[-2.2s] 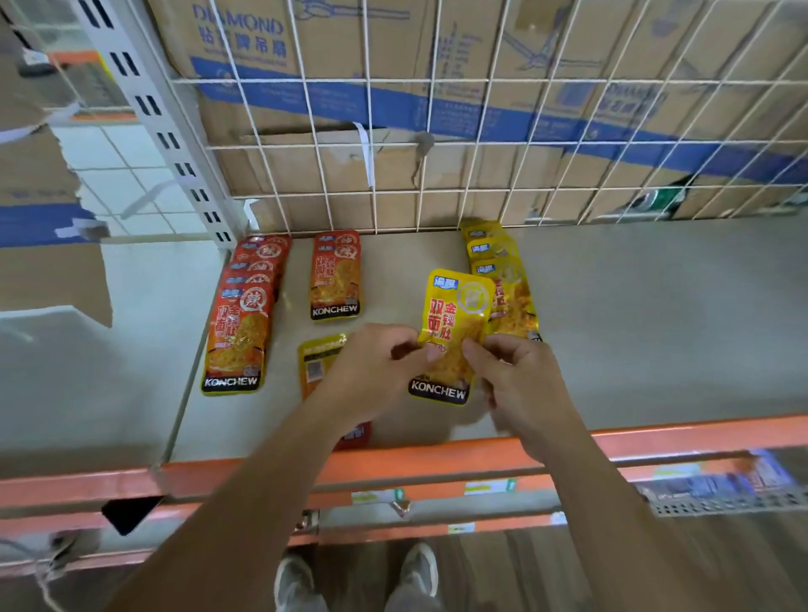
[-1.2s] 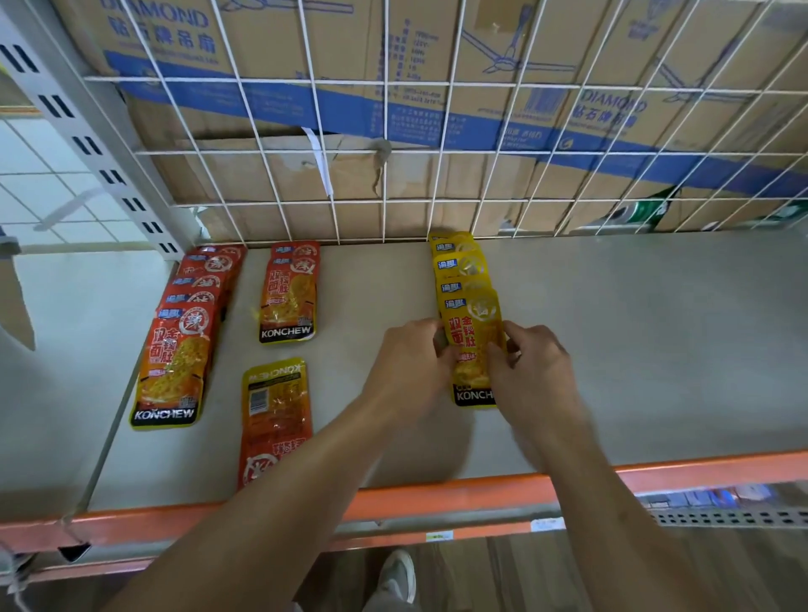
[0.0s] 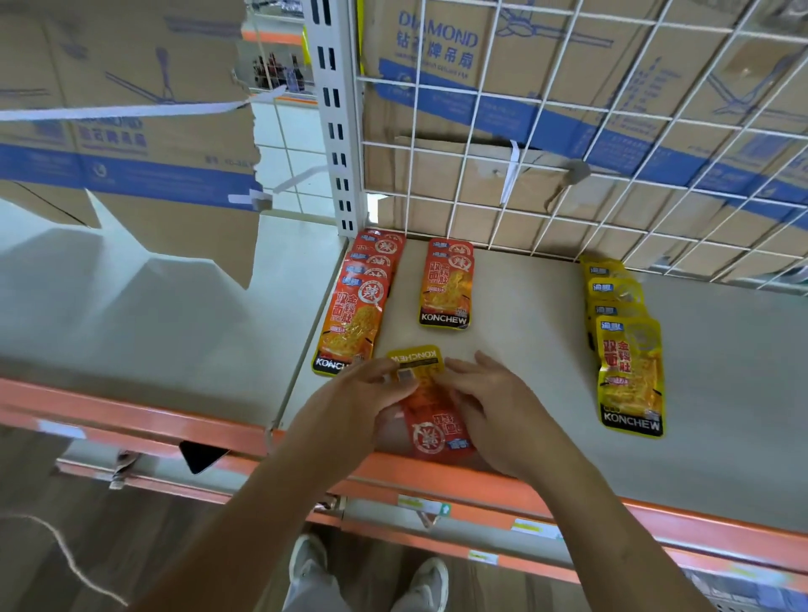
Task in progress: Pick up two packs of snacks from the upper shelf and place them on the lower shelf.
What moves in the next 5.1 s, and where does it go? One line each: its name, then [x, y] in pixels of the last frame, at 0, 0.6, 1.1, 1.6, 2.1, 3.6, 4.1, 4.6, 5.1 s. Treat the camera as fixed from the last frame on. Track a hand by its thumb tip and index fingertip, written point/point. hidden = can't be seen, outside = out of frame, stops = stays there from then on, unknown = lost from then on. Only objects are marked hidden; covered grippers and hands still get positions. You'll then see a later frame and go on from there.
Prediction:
red snack pack: [429, 404] [445, 319] [444, 320] [448, 313] [450, 302] [453, 292] [442, 289] stops
left hand: [404, 389]/[423, 359] [417, 312]/[424, 319] [416, 301]/[420, 311] [425, 293]/[423, 306] [429, 287]/[426, 299] [440, 270]/[434, 268] [365, 258]/[355, 240] [337, 280]/[325, 255] [283, 267]/[268, 213]
right hand: [452, 387]/[418, 368] [461, 325]/[456, 327] [455, 309]/[464, 284] [452, 301]/[456, 292] [456, 290]/[459, 279] [471, 280]/[468, 289] [461, 290]/[456, 282] [426, 310]/[465, 291] [376, 269]/[408, 234]

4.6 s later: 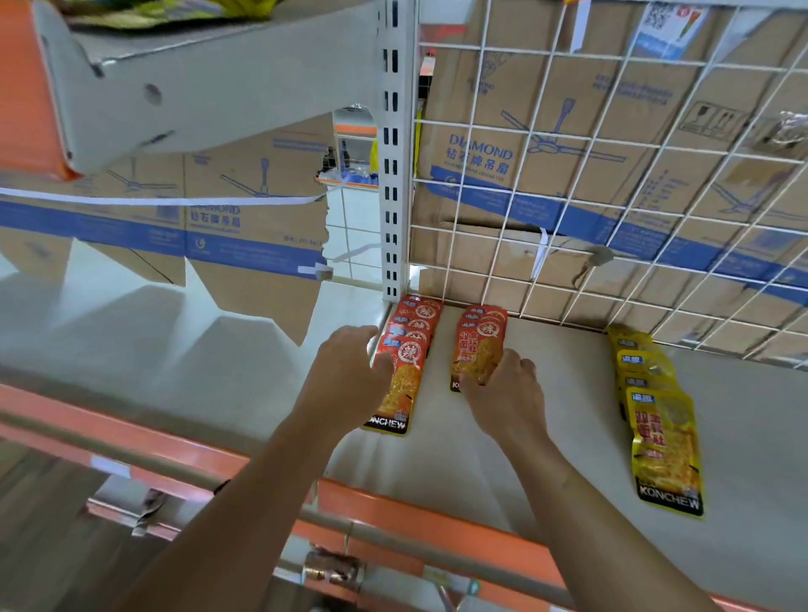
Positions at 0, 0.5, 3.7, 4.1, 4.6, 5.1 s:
red snack pack: hidden hidden outside [105, 432] [343, 405] [387, 399]
red snack pack: hidden hidden outside [190, 431] [427, 415] [460, 404]
left hand: [388, 341]/[377, 319] [347, 330]/[337, 285] outside [123, 398]/[112, 390] [354, 381]/[357, 379] [397, 376]/[394, 372]
right hand: [463, 373]/[499, 356] [424, 335]/[451, 305] outside [201, 440]/[187, 421] [430, 406]/[439, 374] [459, 380]/[469, 345]

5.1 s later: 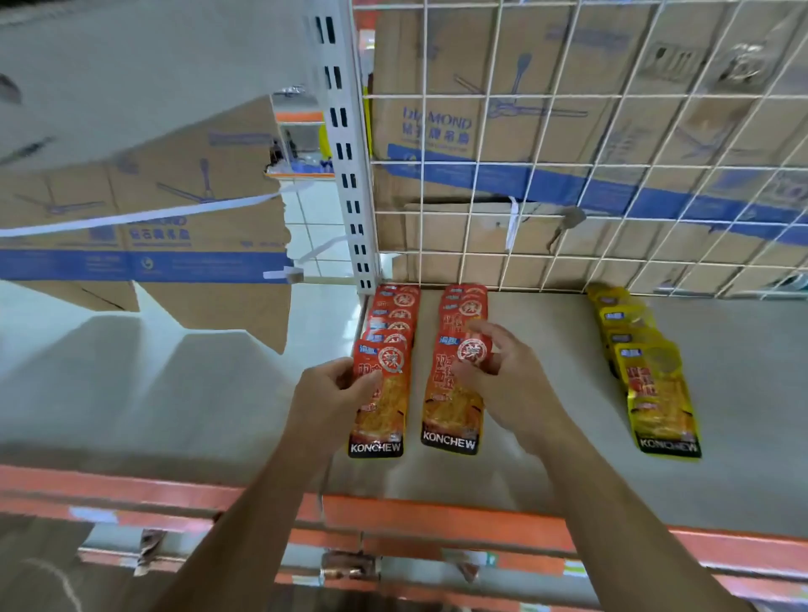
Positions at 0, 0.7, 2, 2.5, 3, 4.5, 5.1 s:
red snack pack: [380, 399] [382, 391] [390, 380] [389, 380] [386, 387] stops
red snack pack: [456, 391] [443, 389] [465, 386] [466, 362] [462, 365] [465, 356] [467, 358]
left hand: [387, 373]/[382, 369] [385, 364]/[367, 358] [411, 376]/[361, 348] [411, 370]/[360, 344] [392, 347]/[359, 341] [386, 338]/[359, 331] [389, 341]/[368, 335]
right hand: [450, 367]/[456, 329] [431, 359]/[445, 327] [455, 353]/[479, 327] [459, 331]/[486, 302] [459, 334]/[489, 314] [465, 316]/[491, 314] [465, 319]/[487, 317]

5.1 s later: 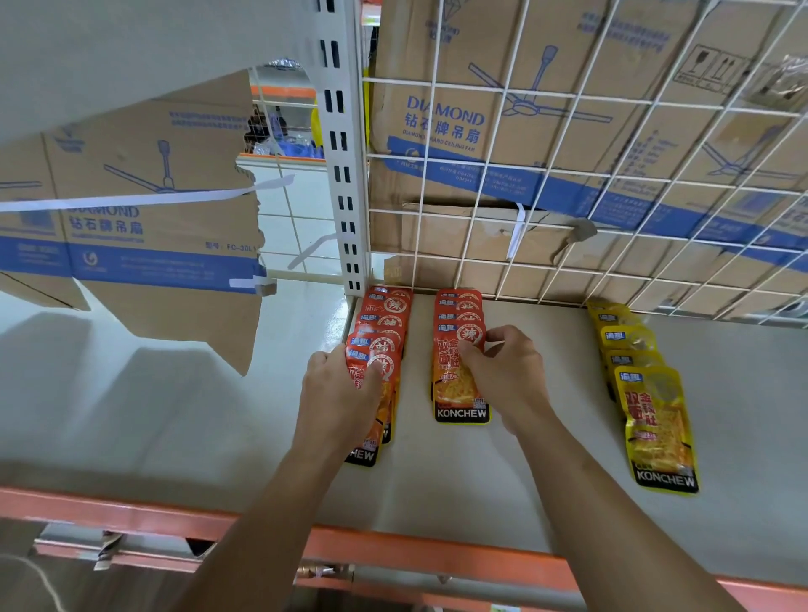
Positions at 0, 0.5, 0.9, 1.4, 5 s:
red snack pack: [375, 404] [373, 406] [355, 399] stops
left hand: [377, 352]/[355, 342] [380, 361]/[350, 354] [358, 376]/[327, 371] [84, 462]/[62, 392] unknown
right hand: [461, 331]/[483, 330] [468, 333]/[496, 326] [444, 341]/[465, 315] [190, 443]/[233, 359] unknown

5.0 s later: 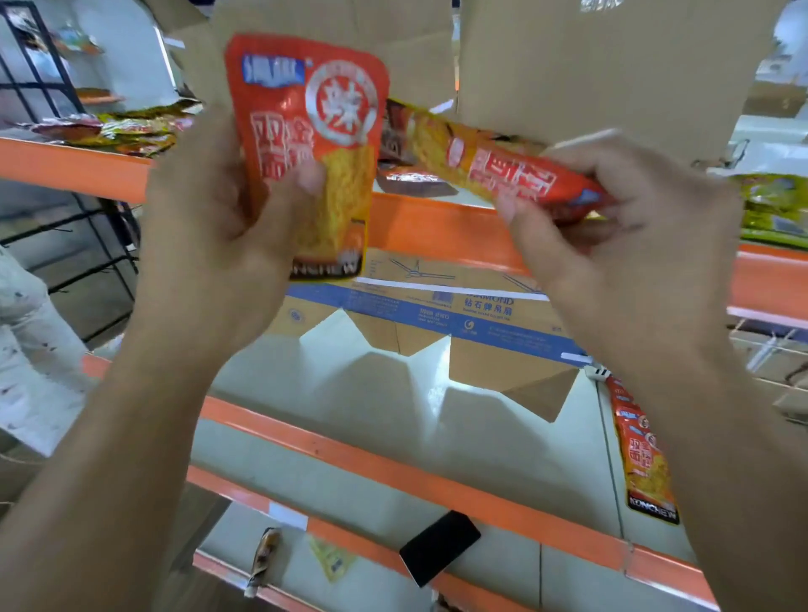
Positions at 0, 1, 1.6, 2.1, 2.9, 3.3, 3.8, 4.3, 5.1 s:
red snack pack: [309, 158] [579, 476] [702, 456] [676, 487] [657, 489] stops
red snack pack: [492, 164] [700, 514] outside [807, 499] [774, 498] [768, 490] [741, 468] [738, 466] [747, 457]
left hand: [311, 180]/[306, 185] [577, 455]/[583, 456] [698, 438]/[700, 435] [686, 466]/[675, 462] [657, 461]/[635, 455] [655, 460]/[629, 454] [651, 459]/[627, 457] [650, 459]/[625, 459] [654, 459]/[623, 451]
right hand: [513, 187]/[513, 174] [686, 503]/[700, 515] [796, 482]/outside [774, 472]/[779, 440] [750, 461]/[745, 440] [737, 448]/[750, 436] [723, 430]/[730, 416] [723, 428]/[733, 417] [745, 435]/[759, 418]

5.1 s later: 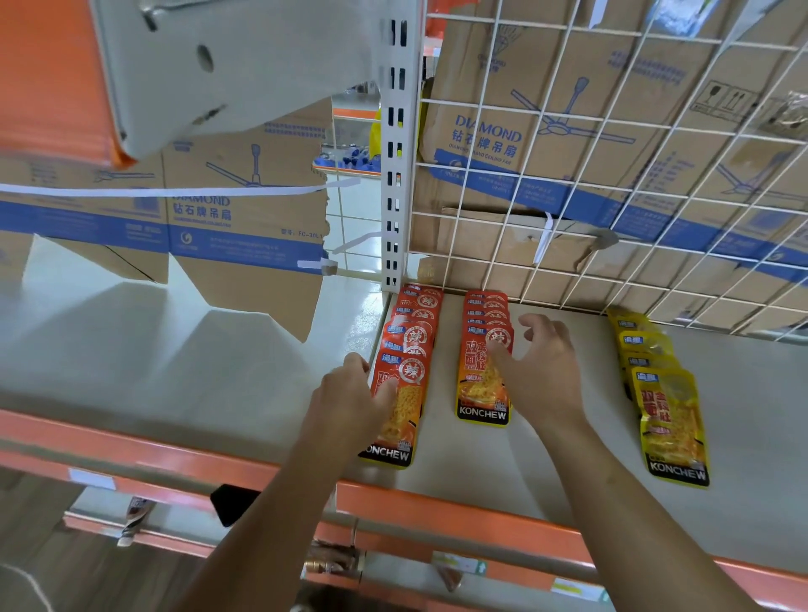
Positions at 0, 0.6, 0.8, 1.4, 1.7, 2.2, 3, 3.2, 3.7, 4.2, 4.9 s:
red snack pack: [396, 409] [383, 418] stops
left hand: [396, 376]/[370, 371] [295, 373]/[284, 326] [190, 391]/[188, 333] outside outside outside outside outside outside unknown
right hand: [493, 336]/[519, 315] [384, 371]/[405, 318] [289, 391]/[322, 323] outside unknown

